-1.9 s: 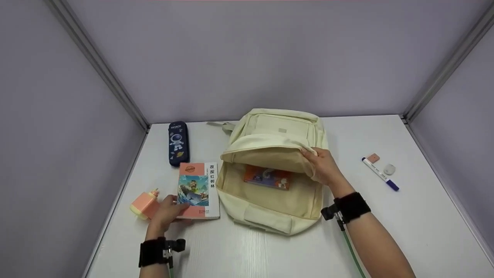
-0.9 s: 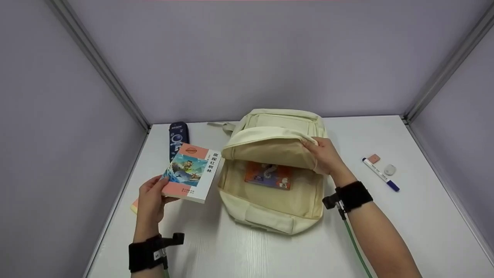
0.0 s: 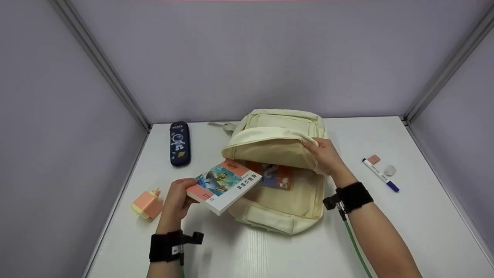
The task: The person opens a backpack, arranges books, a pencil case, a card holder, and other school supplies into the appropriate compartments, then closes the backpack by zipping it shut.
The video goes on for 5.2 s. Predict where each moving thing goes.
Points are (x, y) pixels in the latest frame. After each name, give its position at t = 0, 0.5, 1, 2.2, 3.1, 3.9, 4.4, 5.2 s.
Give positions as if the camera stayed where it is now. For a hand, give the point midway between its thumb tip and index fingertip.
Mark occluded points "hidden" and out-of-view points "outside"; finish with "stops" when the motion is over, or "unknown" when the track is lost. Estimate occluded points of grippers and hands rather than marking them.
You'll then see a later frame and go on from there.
pink and white illustrated book: (224, 185) (247, 183) (257, 181) (270, 171) (271, 169) (271, 171) hidden hidden
left hand: (197, 180) (224, 179) (238, 185) (253, 179) (251, 174) (239, 147) (245, 174) (249, 189)
right hand: (303, 146) (302, 147) (303, 148) (301, 147) (301, 149) (302, 154) (301, 176) (296, 199)

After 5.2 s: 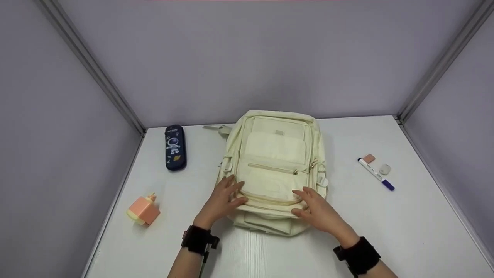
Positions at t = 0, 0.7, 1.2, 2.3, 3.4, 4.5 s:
cream backpack: (273, 171) (273, 169) (273, 164) (273, 159) stops
left hand: (244, 192) (255, 192) (259, 189) (221, 165) (221, 164) (223, 177)
right hand: (291, 201) (291, 197) (294, 188) (275, 178) stops

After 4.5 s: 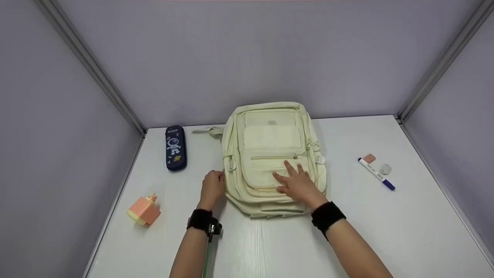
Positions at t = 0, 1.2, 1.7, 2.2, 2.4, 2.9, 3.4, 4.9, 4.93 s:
left hand: (223, 177) (222, 188) (223, 194) (227, 201) (227, 203) (236, 203) (246, 208) (231, 190) (232, 189)
right hand: (274, 182) (273, 178) (273, 179) (274, 179) (274, 179) (274, 178) (274, 178) (240, 207) (240, 207)

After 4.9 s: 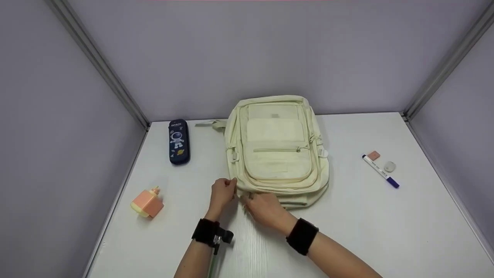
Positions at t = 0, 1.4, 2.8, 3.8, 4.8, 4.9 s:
left hand: (235, 184) (234, 180) (231, 183) (286, 188) (279, 193) (278, 194)
right hand: (243, 202) (259, 200) (302, 203) (301, 198) (329, 187) (330, 185)

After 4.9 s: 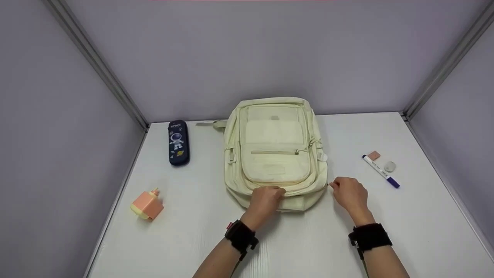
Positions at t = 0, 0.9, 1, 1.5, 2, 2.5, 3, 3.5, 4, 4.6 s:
left hand: (279, 195) (274, 200) (273, 200) (271, 204) (275, 210) (282, 201) (282, 202) (282, 201) (282, 200) (285, 195)
right hand: (331, 186) (330, 168) (330, 166) (330, 161) (329, 159) (326, 155) (318, 147) (314, 145) (314, 153) (313, 149)

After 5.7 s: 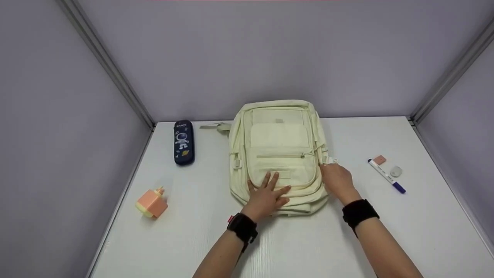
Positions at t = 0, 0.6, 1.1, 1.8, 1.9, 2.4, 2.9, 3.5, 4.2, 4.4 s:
right hand: (322, 174) (324, 178) (324, 187) (312, 196) (307, 198) (292, 198) (281, 202) (285, 198) stops

